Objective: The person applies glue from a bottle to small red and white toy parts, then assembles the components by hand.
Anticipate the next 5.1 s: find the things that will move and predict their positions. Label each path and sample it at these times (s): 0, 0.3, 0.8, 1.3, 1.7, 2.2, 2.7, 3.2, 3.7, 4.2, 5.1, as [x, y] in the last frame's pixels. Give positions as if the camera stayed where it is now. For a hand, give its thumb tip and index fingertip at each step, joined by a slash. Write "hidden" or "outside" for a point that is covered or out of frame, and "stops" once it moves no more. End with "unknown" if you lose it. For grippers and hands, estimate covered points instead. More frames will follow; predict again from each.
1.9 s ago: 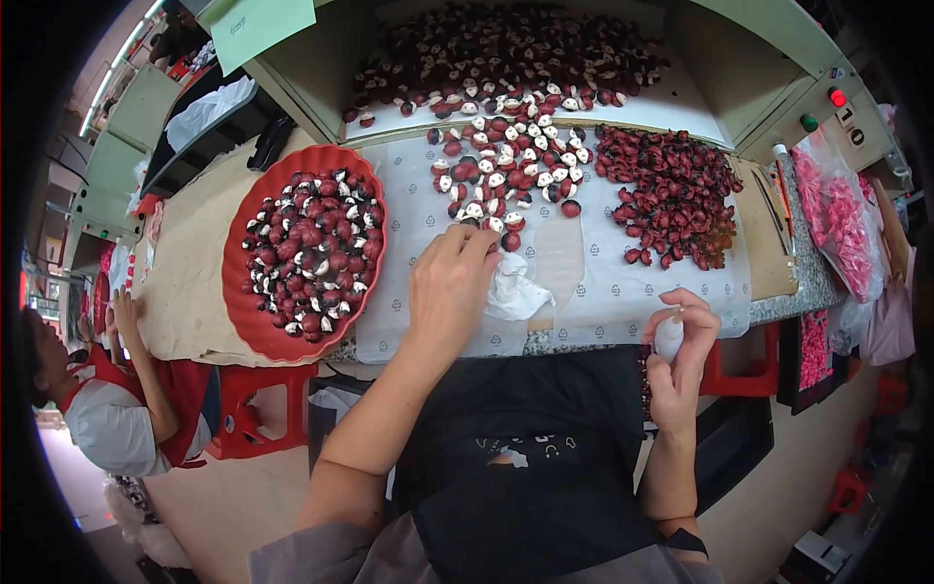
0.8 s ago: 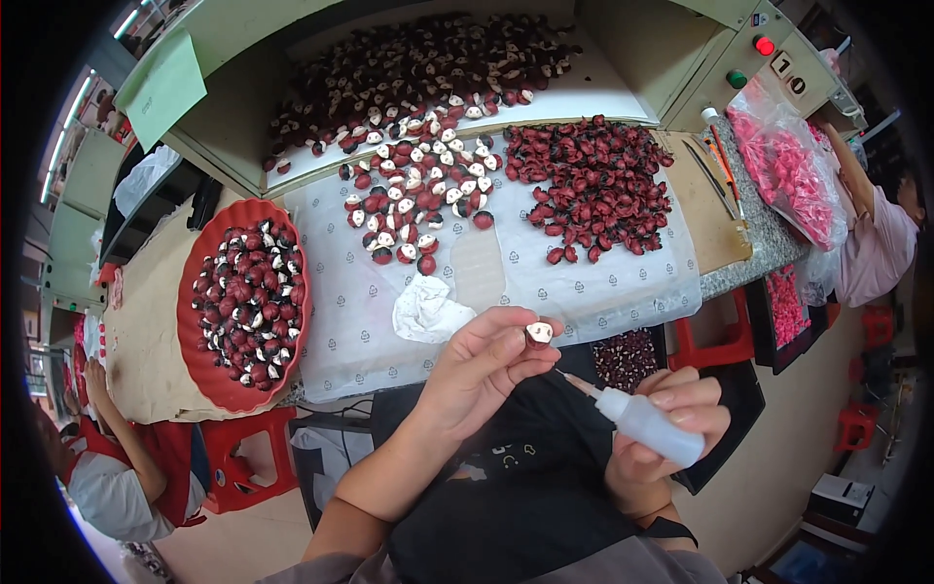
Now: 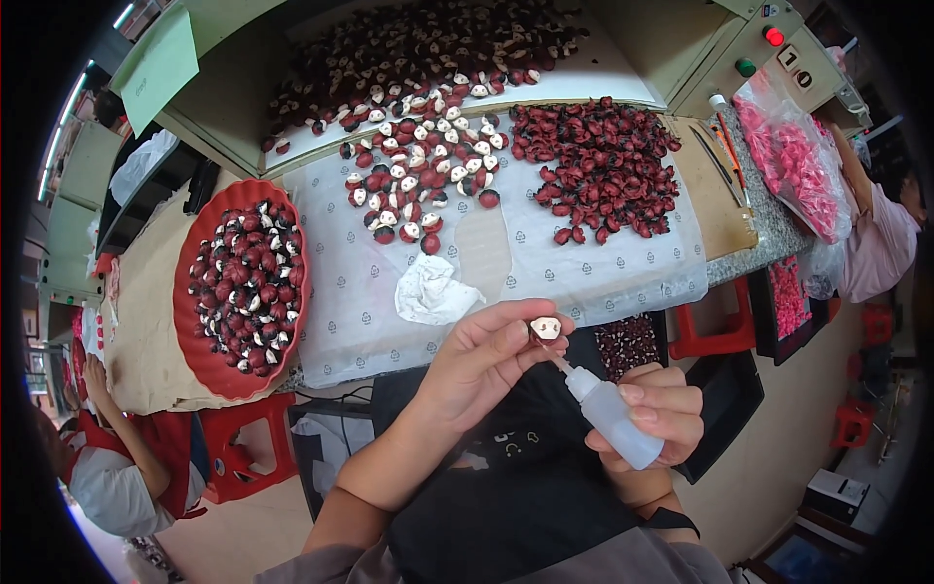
translucent glue bottle: [616, 419] [614, 416] [614, 416] [616, 406] [656, 364] [577, 245] [517, 359] [582, 384] [588, 347] [605, 353] [620, 339]
red and white toy head: [544, 330] [548, 333] [539, 325] [536, 321] [466, 288] [449, 263] [477, 242] [525, 262] [550, 289] [551, 306] [571, 299]
dark red toy cap piece: hidden hidden hidden hidden hidden hidden hidden [527, 347] [553, 294] [556, 311] [583, 303]
left hand: [512, 328]/[548, 306] [518, 329]/[550, 308] [510, 324]/[542, 300] [506, 322]/[539, 299] [446, 298]/[474, 271] [419, 280]/[448, 248] [453, 252]/[470, 221] [495, 267]/[523, 241] [522, 296]/[548, 276] [539, 321]/[543, 292] [555, 322]/[561, 288]
right hand: [573, 444]/[636, 414] [570, 441]/[635, 412] [576, 440]/[633, 410] [576, 429]/[634, 403] [624, 373]/[674, 350] [583, 256]/[578, 234] [484, 353]/[485, 332] [528, 362]/[541, 341] [555, 312]/[570, 287] [557, 327]/[571, 307] [574, 310]/[585, 303]

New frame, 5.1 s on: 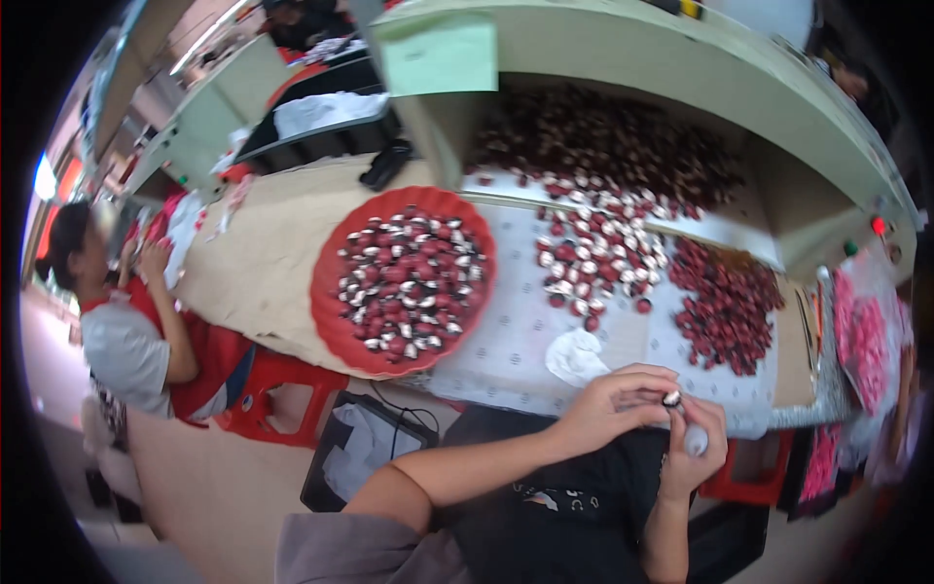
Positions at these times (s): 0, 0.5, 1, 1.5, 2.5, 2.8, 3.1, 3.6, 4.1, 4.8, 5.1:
translucent glue bottle: [695, 439] [663, 448] [642, 450] [648, 314] [711, 440] [715, 480] [678, 495] [666, 498] [667, 501] [688, 489] [712, 387]
red and white toy head: [671, 399] [638, 408] [619, 405] hidden hidden hidden hidden hidden hidden hidden hidden
red and white toy head: [642, 305] [642, 305] [642, 305] [637, 334] [623, 389] [626, 405] [629, 415] [633, 424] [629, 419] [619, 406] [580, 345]
dark red toy cap piece: [679, 404] [646, 413] [625, 409] hidden hidden hidden hidden hidden hidden hidden hidden
left hand: [654, 413]/[667, 388] [634, 418]/[649, 396] [619, 415]/[632, 394] [422, 290]/[404, 255] [611, 392]/[631, 368] [613, 399]/[640, 387] [616, 406]/[647, 401] [622, 412]/[649, 410] [618, 407]/[646, 405] [606, 395]/[636, 392] [569, 344]/[598, 333]
right hand: [669, 408]/[680, 405] [638, 424]/[655, 410] [622, 425]/[640, 406] [648, 319]/[650, 300] [694, 450]/[717, 429] [689, 489]/[732, 467] [638, 507]/[694, 488] [622, 508]/[680, 492] [622, 513]/[683, 496] [651, 493]/[704, 479] [695, 382]/[716, 372]

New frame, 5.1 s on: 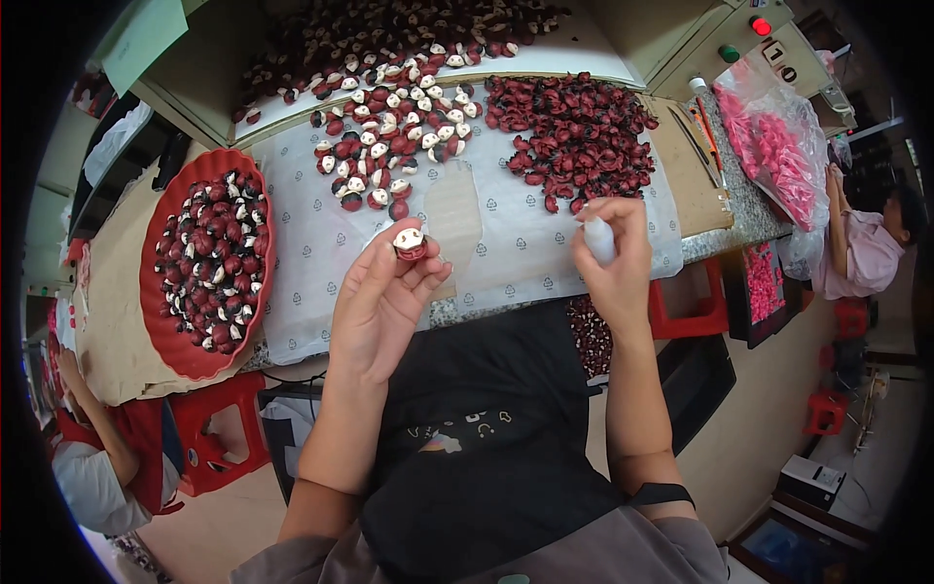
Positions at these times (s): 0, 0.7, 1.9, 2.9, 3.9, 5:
translucent glue bottle: [598, 239] [521, 330] [565, 340] [563, 344] [419, 215] [633, 381]
red and white toy head: [410, 244] [482, 209] [519, 277] [504, 296] hidden hidden
red and white toy head: [398, 210] [398, 210] [398, 210] [398, 210] hidden [505, 292]
dark red toy cap piece: hidden [466, 307] [524, 281] [516, 295] hidden hidden
left hand: [377, 250]/[415, 222] [448, 209]/[487, 193] [509, 294]/[512, 264] [503, 316]/[505, 270] [264, 269]/[249, 237] [473, 295]/[507, 260]
right hand: [575, 240]/[598, 220] [480, 316]/[482, 301] [524, 296]/[538, 280] [513, 311]/[535, 290] [413, 225]/[420, 198] [602, 427]/[657, 362]

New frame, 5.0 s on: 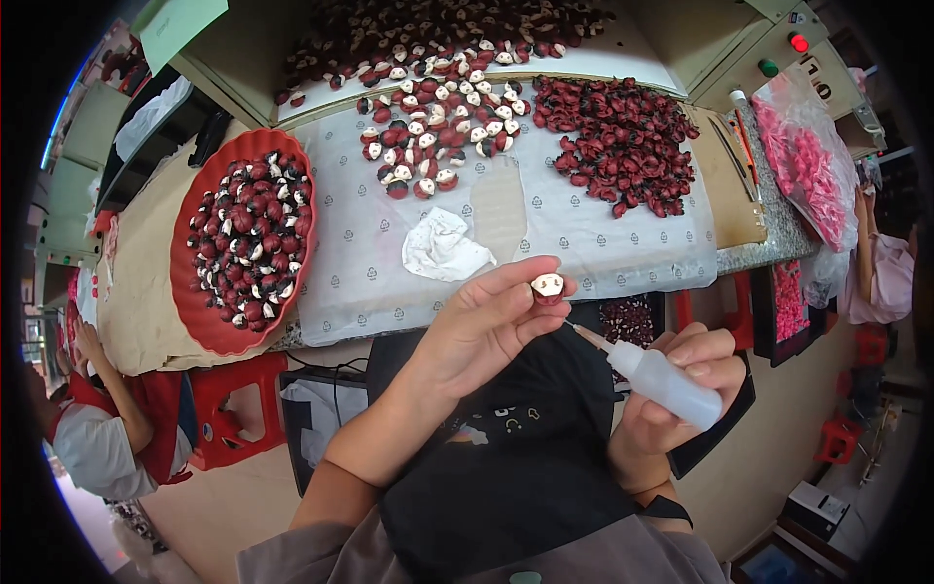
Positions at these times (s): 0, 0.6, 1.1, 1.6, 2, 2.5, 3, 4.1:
translucent glue bottle: [667, 384] [613, 393] [616, 398] [614, 389] [656, 351] [613, 226] [500, 313] [605, 342]
red and white toy head: [547, 288] [553, 297] [548, 293] [541, 290] [498, 259] [450, 222] hidden [560, 286]
left hand: [515, 289]/[550, 256] [519, 297]/[557, 272] [515, 292]/[552, 268] [509, 289]/[547, 268] [461, 264]/[490, 237] [407, 230]/[435, 199] [449, 194]/[484, 184] [542, 293]/[564, 271]
right hand: [634, 427]/[690, 368] [564, 419]/[634, 390] [567, 420]/[635, 395] [571, 404]/[636, 384] [618, 352]/[677, 327] [610, 233]/[624, 216] [488, 315]/[501, 294] [563, 300]/[581, 282]

